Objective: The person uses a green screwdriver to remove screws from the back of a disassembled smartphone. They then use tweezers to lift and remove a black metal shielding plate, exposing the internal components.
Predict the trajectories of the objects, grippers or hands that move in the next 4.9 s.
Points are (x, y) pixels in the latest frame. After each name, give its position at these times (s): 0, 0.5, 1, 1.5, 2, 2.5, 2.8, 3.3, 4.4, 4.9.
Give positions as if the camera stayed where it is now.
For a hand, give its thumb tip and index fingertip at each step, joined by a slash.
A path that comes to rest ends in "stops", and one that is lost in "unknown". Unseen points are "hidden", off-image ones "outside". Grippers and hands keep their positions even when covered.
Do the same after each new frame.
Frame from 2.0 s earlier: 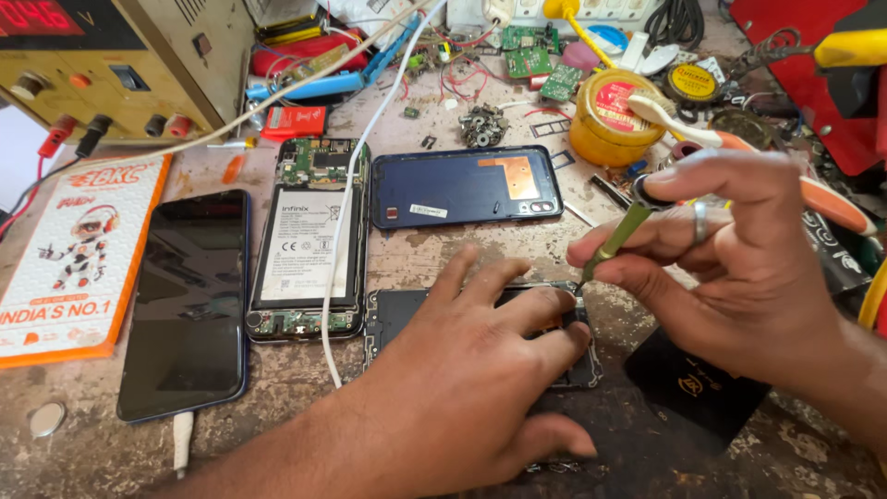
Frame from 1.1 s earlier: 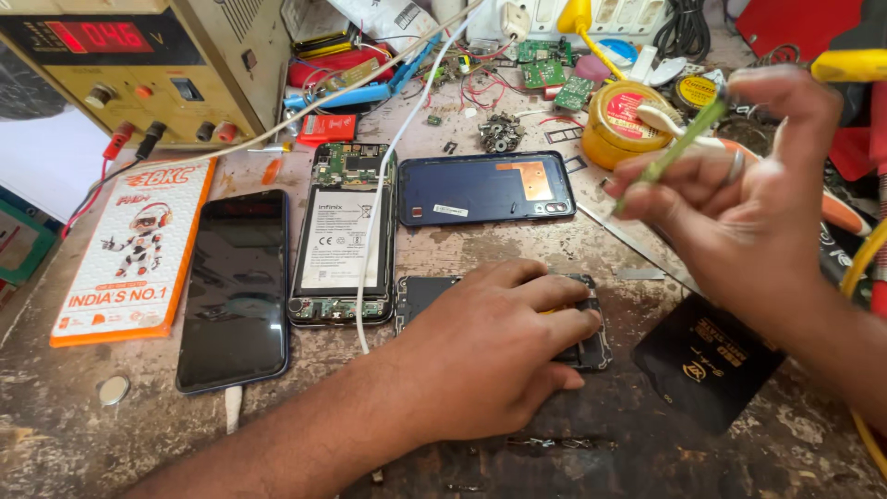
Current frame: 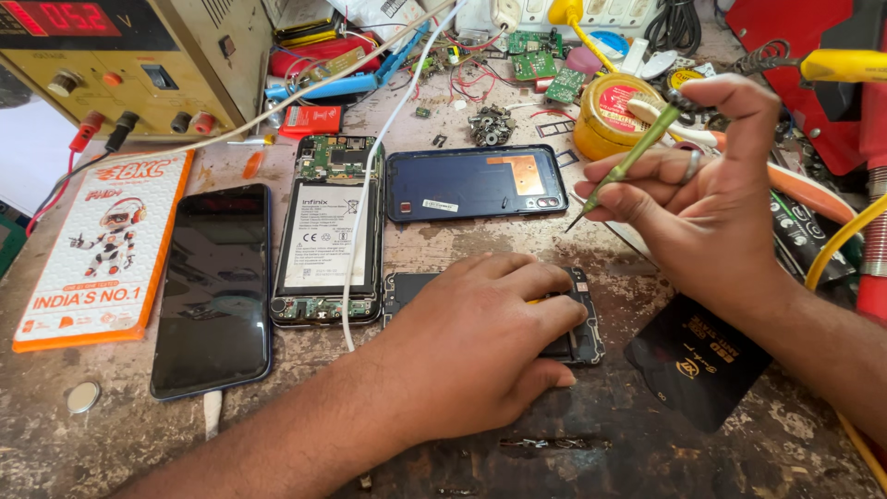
green precision screwdriver: (628, 161) (620, 192) (613, 196) (627, 233) (626, 233) (626, 244) (641, 234) (627, 237) (617, 186) (633, 195)
opened black smartphone with orange flex cable: (492, 319) (493, 317) (493, 316) (492, 316) (491, 316) (493, 315) (494, 315) (491, 315) (490, 317) (485, 299)
left hand: (562, 388)/(571, 325) (561, 382)/(577, 320) (562, 381)/(578, 319) (560, 380)/(580, 320) (563, 381)/(579, 324) (565, 381)/(587, 334) (567, 401)/(592, 322) (563, 393)/(592, 327) (549, 397)/(584, 337) (550, 368)/(567, 297)
right hand: (609, 195)/(680, 108) (611, 227)/(641, 118) (606, 228)/(633, 124) (611, 271)/(676, 168) (624, 261)/(672, 183) (635, 266)/(673, 191) (629, 249)/(704, 167) (622, 276)/(668, 193) (603, 216)/(662, 134) (625, 228)/(678, 123)

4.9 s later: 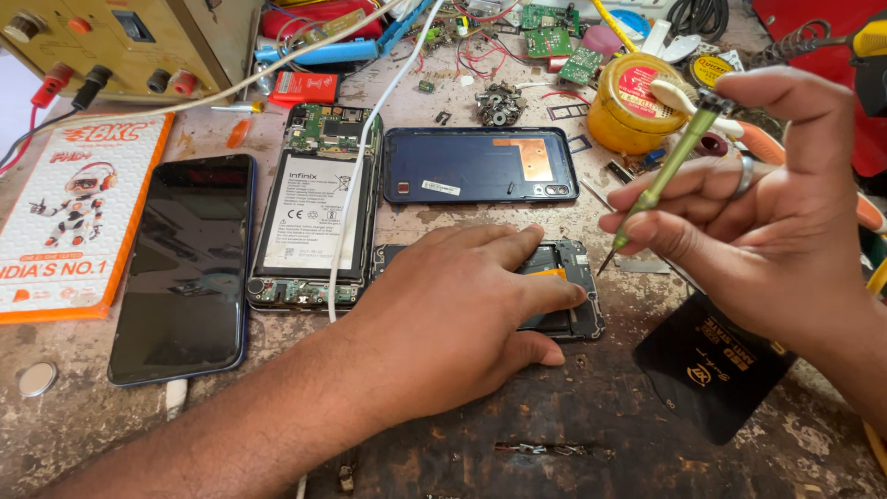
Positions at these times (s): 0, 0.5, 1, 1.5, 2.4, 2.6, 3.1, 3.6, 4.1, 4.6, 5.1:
green precision screwdriver: (657, 184) (645, 205) (643, 207) (652, 252) (643, 242) (645, 234) (635, 244) (640, 251) (655, 170) (638, 177) (665, 187)
left hand: (554, 369)/(576, 293) (554, 371)/(575, 293) (552, 372)/(577, 296) (554, 373)/(583, 305) (558, 356)/(584, 310) (557, 356)/(584, 313) (557, 362)/(581, 315) (555, 362)/(579, 315) (550, 385)/(583, 334) (549, 383)/(577, 334) (557, 363)/(578, 302)
right hand: (644, 221)/(715, 104) (636, 245)/(692, 128) (634, 247)/(693, 133) (659, 268)/(718, 190) (648, 281)/(685, 193) (646, 280)/(702, 198) (639, 291)/(692, 204) (636, 291)/(689, 208) (638, 204)/(721, 121) (628, 205)/(703, 127) (658, 211)/(734, 98)

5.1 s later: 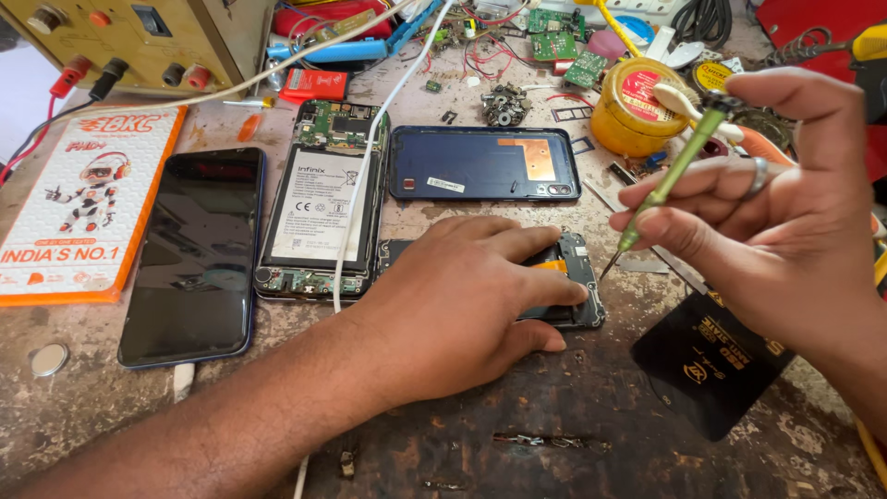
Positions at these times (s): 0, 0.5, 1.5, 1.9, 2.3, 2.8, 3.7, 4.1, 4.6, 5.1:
green precision screwdriver: (664, 186) (654, 197) (668, 198) (728, 202) (659, 224) (653, 245) (659, 257) (661, 259) stops
left hand: (556, 355)/(577, 297) (588, 361)/(582, 280) (597, 314)/(579, 298) (614, 304)/(592, 285) (568, 353)/(578, 289) (568, 353)/(574, 292) (551, 358)/(574, 299) (550, 360)/(571, 299) stops
right hand: (657, 209)/(732, 100) (647, 229)/(715, 113) (655, 230)/(735, 114) (684, 244)/(665, 215) (664, 252)/(710, 147) (649, 284)/(698, 176) (677, 284)/(730, 200) (662, 285)/(718, 203) (668, 293)/(724, 214) (631, 312)/(715, 214)

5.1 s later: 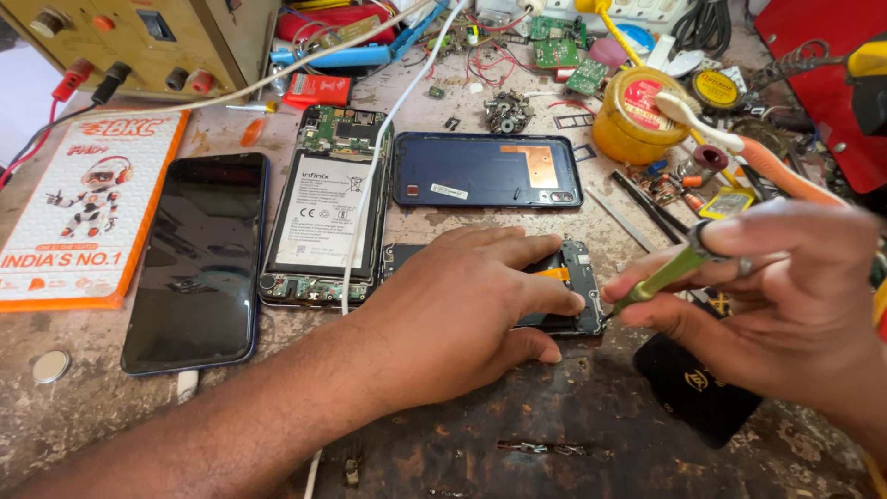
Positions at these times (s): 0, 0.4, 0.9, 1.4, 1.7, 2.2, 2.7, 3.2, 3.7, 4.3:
green precision screwdriver: (663, 276) (678, 181) (641, 182) (666, 177) (669, 181) (646, 181) (644, 191) (651, 188) (637, 195) (643, 191)
opened black smartphone with orange flex cable: (492, 290) (501, 307) (501, 310) (497, 301) (497, 302) (498, 312) stops
left hand: (549, 367)/(577, 308) (554, 394)/(581, 336) (535, 393)/(540, 313) (538, 376)/(535, 301) (533, 376)/(533, 307) (532, 386)/(535, 319) (536, 384)/(537, 317) (544, 385)/(543, 314) (544, 381)/(542, 318) (548, 271)/(560, 254)
right hand: (634, 321)/(720, 227) (655, 205)/(746, 130) (620, 199)/(700, 124) (649, 196)/(741, 109) (651, 202)/(745, 117) (625, 205)/(709, 126) (634, 218)/(705, 140) (639, 214)/(714, 134) (623, 225)/(701, 147) (631, 219)/(708, 140)

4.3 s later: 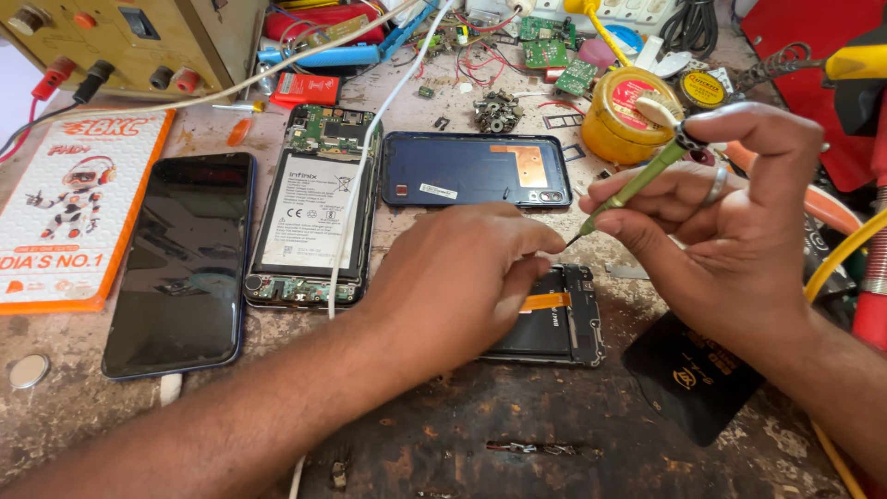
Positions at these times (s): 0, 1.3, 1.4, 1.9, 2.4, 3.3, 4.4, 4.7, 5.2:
green precision screwdriver: (631, 190) (707, 164) (713, 166) (815, 151) (797, 162) (796, 166) (633, 205) (620, 211) (615, 206)
left hand: (537, 270)/(549, 253) (607, 221)/(591, 231) (609, 216)/(602, 226) (618, 217)/(625, 244) (618, 216)/(629, 242) (621, 222)/(625, 248) (554, 271)/(574, 238) (570, 368)/(546, 306) (523, 392)/(545, 324)
right hand: (619, 218)/(693, 138) (681, 191)/(807, 92) (687, 194)/(816, 90) (755, 183)/(751, 158) (735, 194)/(734, 160) (731, 196)/(730, 166) (607, 247)/(699, 148) (614, 236)/(676, 151) (615, 244)/(663, 161)

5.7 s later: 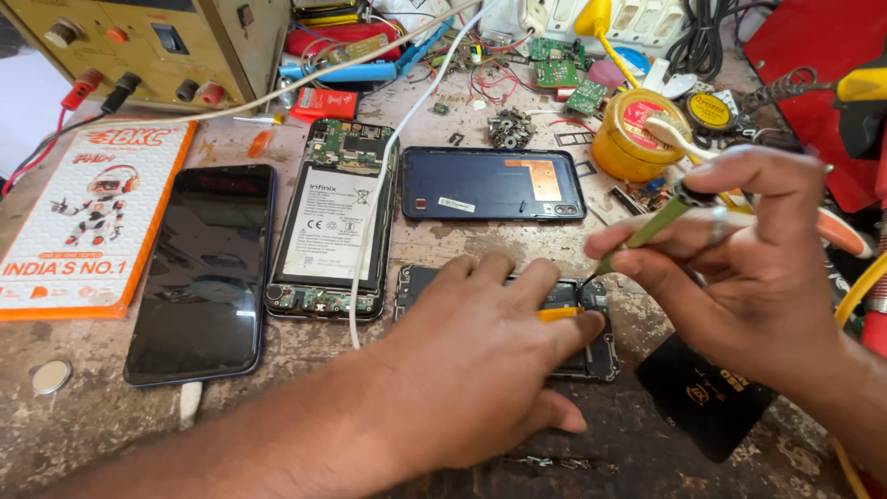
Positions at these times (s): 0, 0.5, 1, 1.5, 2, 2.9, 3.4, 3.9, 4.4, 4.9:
green precision screwdriver: (638, 238) (633, 233) (634, 224) (608, 184) (604, 190) (615, 188) (656, 171) (714, 150) (772, 163) (779, 175)
left hand: (581, 427)/(602, 321) (568, 434)/(593, 333) (570, 402)/(599, 326) (530, 390)/(535, 320) (530, 397)/(527, 329) (546, 303)/(534, 258) (543, 268)/(546, 267) (581, 222)/(566, 224) (607, 229)/(624, 207) (611, 228)/(639, 201)
right hand: (637, 261)/(700, 190) (627, 260)/(703, 181) (619, 259)/(683, 163) (588, 216)/(661, 136) (589, 224)/(653, 132) (593, 225)/(668, 127) (629, 201)/(734, 100) (668, 190)/(676, 171) (706, 203)/(701, 182) (705, 209)/(703, 188)

